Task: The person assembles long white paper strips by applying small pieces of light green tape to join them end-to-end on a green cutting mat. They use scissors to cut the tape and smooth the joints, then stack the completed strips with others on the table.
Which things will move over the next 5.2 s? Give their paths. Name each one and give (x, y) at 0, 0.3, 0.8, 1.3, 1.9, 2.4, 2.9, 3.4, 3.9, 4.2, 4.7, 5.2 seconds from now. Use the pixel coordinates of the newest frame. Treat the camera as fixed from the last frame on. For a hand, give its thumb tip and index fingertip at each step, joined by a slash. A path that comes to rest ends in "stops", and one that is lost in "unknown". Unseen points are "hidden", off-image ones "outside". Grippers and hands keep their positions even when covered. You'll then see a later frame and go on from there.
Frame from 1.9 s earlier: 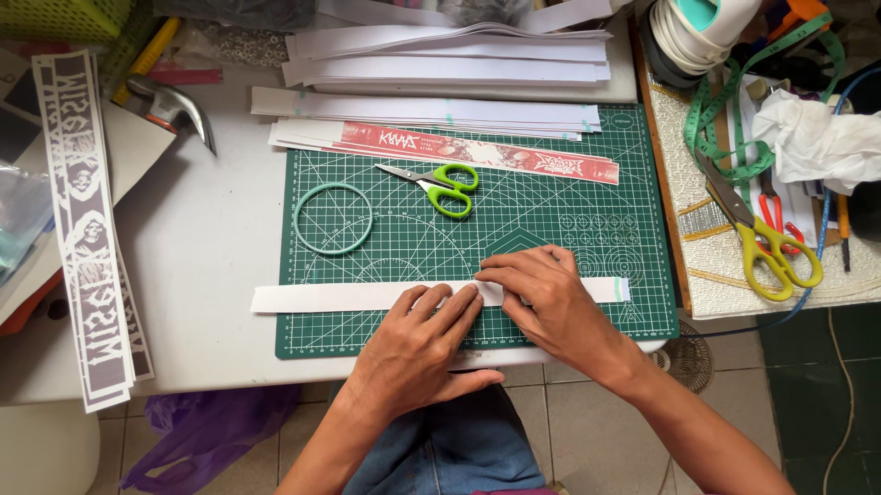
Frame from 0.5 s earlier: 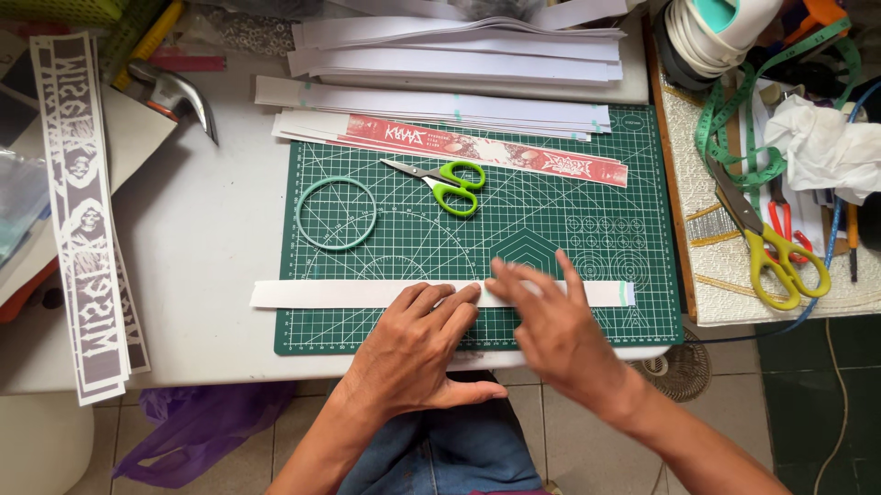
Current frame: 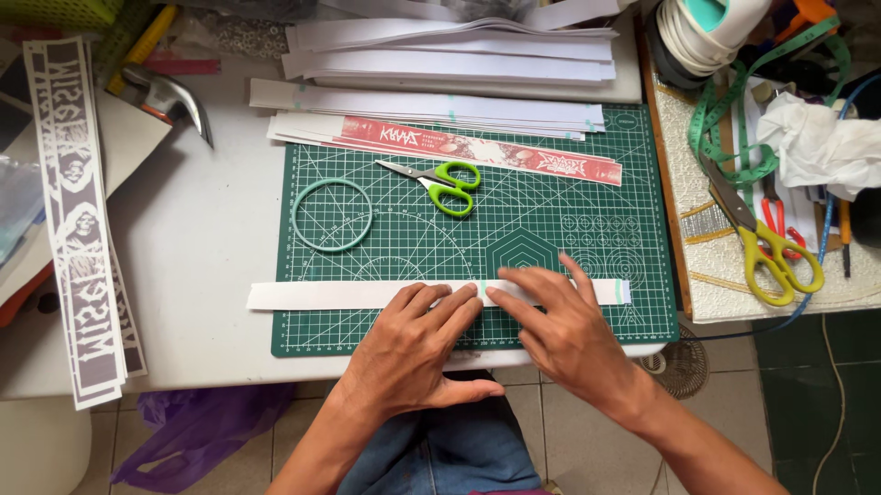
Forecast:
left hand: (501, 393)/(471, 298) (502, 389)/(468, 301) (506, 397)/(468, 303) (506, 399)/(468, 303) (505, 399)/(467, 305) (504, 400)/(476, 299) (486, 364)/(474, 281) (358, 356)/(304, 287) (366, 364)/(314, 290) stops
right hand: (522, 330)/(493, 293) (510, 348)/(489, 315) (492, 316)/(493, 306) (487, 309)/(490, 300) (493, 316)/(489, 299) (505, 331)/(485, 293) (512, 306)/(492, 283) (413, 285)/(392, 258) (353, 285)/(327, 259) (343, 284)/(321, 267) (339, 274)/(313, 255) (326, 266)/(313, 247)

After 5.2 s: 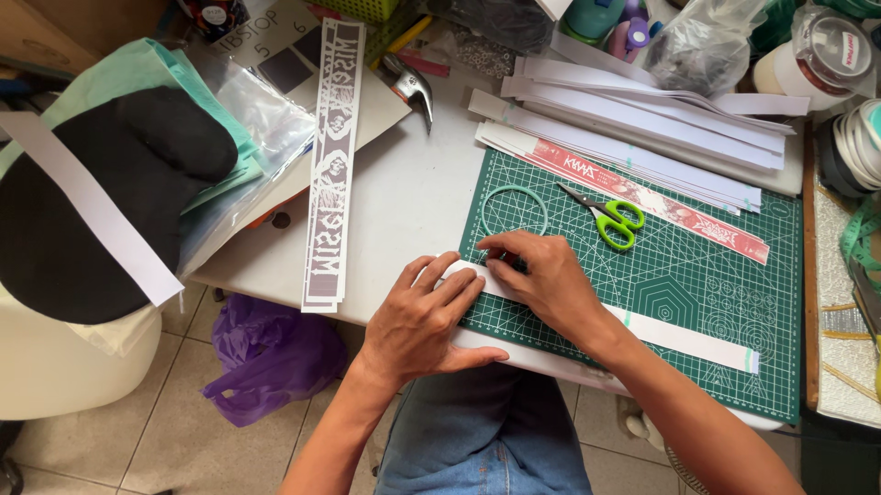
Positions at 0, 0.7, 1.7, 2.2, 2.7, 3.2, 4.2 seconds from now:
right hand: (490, 263)/(481, 244) (490, 275)/(478, 248) (514, 299)/(487, 269) (520, 323)/(498, 290) (506, 325)/(485, 290) (505, 328)/(480, 288) (484, 292)/(487, 285)

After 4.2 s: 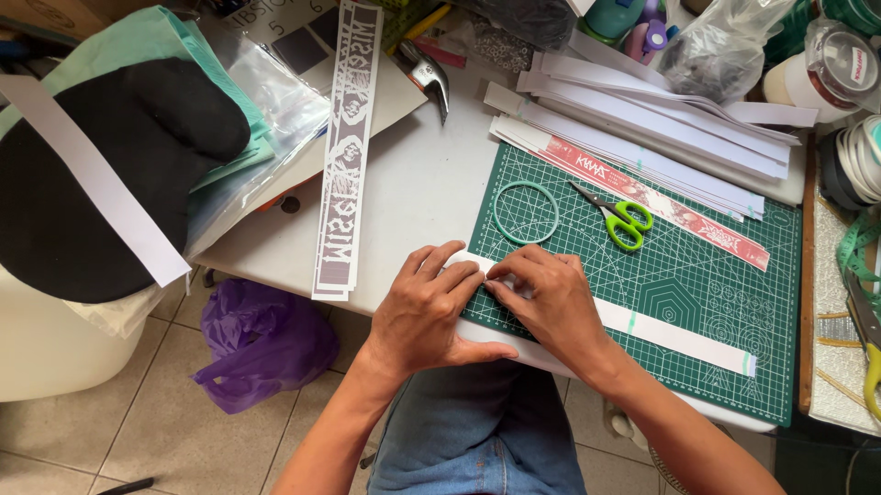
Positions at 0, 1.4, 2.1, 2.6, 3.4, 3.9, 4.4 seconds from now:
white paper strip with green tape: (592, 309) (594, 312) (589, 313) (590, 309) (571, 309) (586, 306) (578, 323)
left hand: (516, 357)/(473, 278) (513, 370)/(481, 280) (481, 362)/(467, 282) (469, 356)/(466, 270) (466, 369)/(465, 286) (471, 361)/(469, 263) (469, 335)/(464, 273)
right hand: (490, 288)/(493, 281) (507, 299)/(493, 274) (497, 301)/(477, 275) (645, 348)/(641, 317) (710, 398)/(733, 373) (705, 388)/(741, 366) (689, 421)/(713, 386)

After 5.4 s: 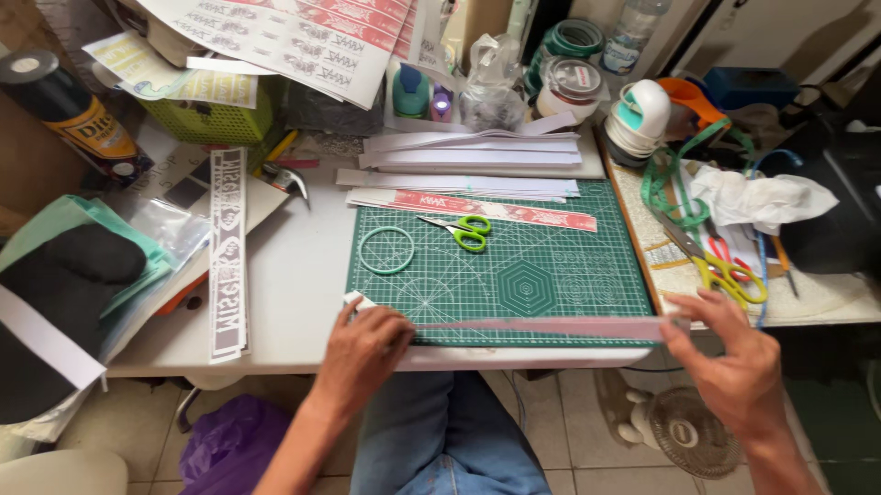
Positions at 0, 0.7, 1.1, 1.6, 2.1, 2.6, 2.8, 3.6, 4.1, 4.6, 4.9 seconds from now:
white paper strip with green tape: (516, 326) (504, 287) (477, 199) (454, 187) stops
plain white strip: hidden hidden hidden hidden hidden hidden (447, 133) (434, 133) (435, 144) (545, 263) (493, 283)
left hand: (409, 335)/(407, 326) (375, 298)/(378, 294) (368, 196)/(370, 195) (359, 171)/(340, 158) (438, 227)/(444, 197) (566, 310)/(531, 302) (567, 307)/(533, 300) (568, 283)/(532, 279) (497, 190)/(476, 159) (480, 266)/(491, 251) (377, 308)/(388, 284)
right hand: (666, 328)/(675, 298) (646, 278)/(647, 247) (585, 191)/(586, 170) (554, 176)/(560, 151) (562, 158)/(568, 152) (499, 142)/(502, 131) (494, 139)/(495, 129) (486, 136)/(486, 129) (523, 156)/(508, 143) (665, 291)/(649, 265) (626, 299)/(611, 282)

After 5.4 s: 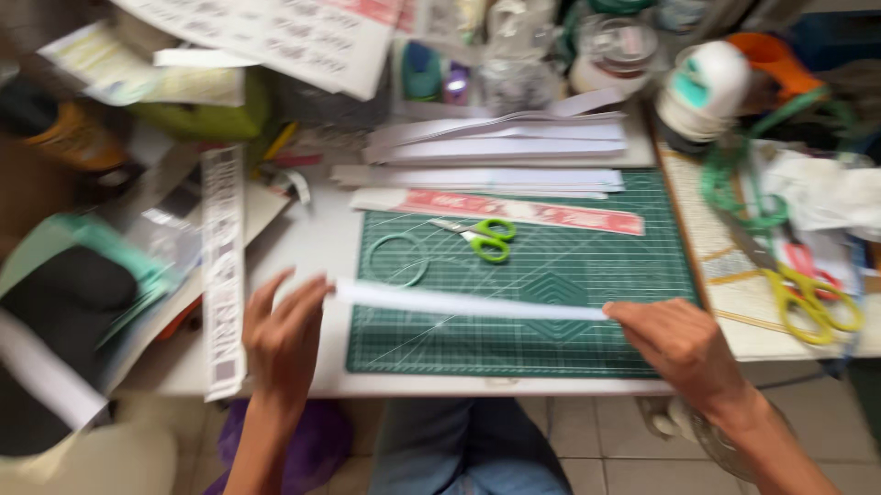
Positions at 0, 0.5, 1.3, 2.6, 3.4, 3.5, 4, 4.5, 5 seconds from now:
plain white strip: (465, 304) (418, 259) stops
red printed paper strip: (498, 209) (498, 209) (494, 199) (511, 320) (506, 333) (506, 334) (513, 338) stops
left hand: (317, 298)/(325, 283) (300, 279)/(309, 256) (438, 297)/(437, 276) (364, 329)/(351, 305) (417, 389)/(396, 343) (416, 388)/(395, 344) (408, 391)/(392, 348) stops
right hand: (620, 325)/(612, 308) (587, 247)/(582, 227) (605, 208)/(608, 192) (654, 345)/(663, 316) (644, 376)/(647, 347) (647, 378)/(646, 349) (655, 387)/(650, 356) (663, 399)/(657, 371) (656, 389)/(650, 356)

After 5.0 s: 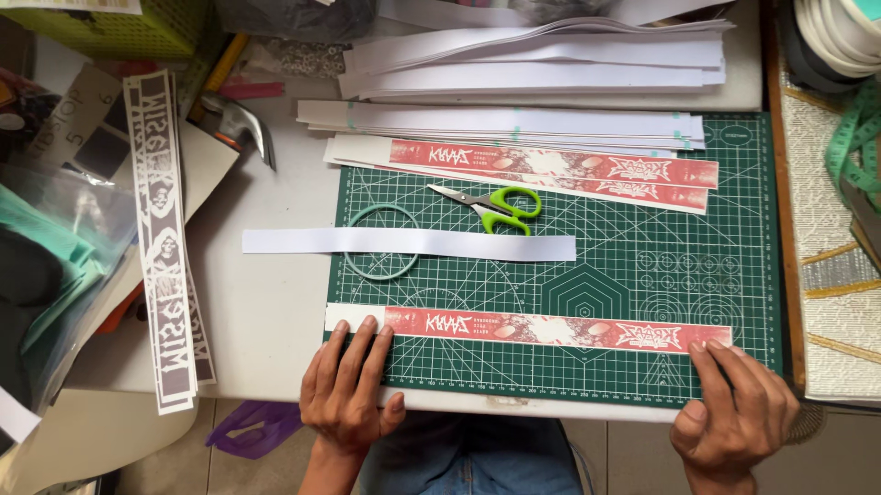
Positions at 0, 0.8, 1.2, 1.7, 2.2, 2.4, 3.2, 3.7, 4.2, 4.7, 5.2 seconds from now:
red printed paper strip: (529, 329) (512, 336) (506, 337) (530, 326) (523, 317) (520, 318) (505, 330) (508, 332) (516, 330) (520, 324) (518, 317)
left hand: (401, 385)/(386, 326) (381, 392)/(367, 341) (375, 394)/(363, 341) (398, 380)/(380, 325) (404, 377)/(387, 317) (406, 377)/(387, 317) (387, 386)/(373, 333) (388, 386)/(369, 331) (398, 382)/(380, 323) stops
right hand: (697, 400)/(695, 349) (703, 407)/(701, 353) (701, 406)/(699, 352) (702, 392)/(700, 348) (702, 395)/(702, 346) (699, 393)/(696, 344) (710, 406)/(710, 355) (707, 406)/(705, 356) (705, 403)/(703, 353) (709, 400)/(705, 358) (709, 382)/(724, 347)

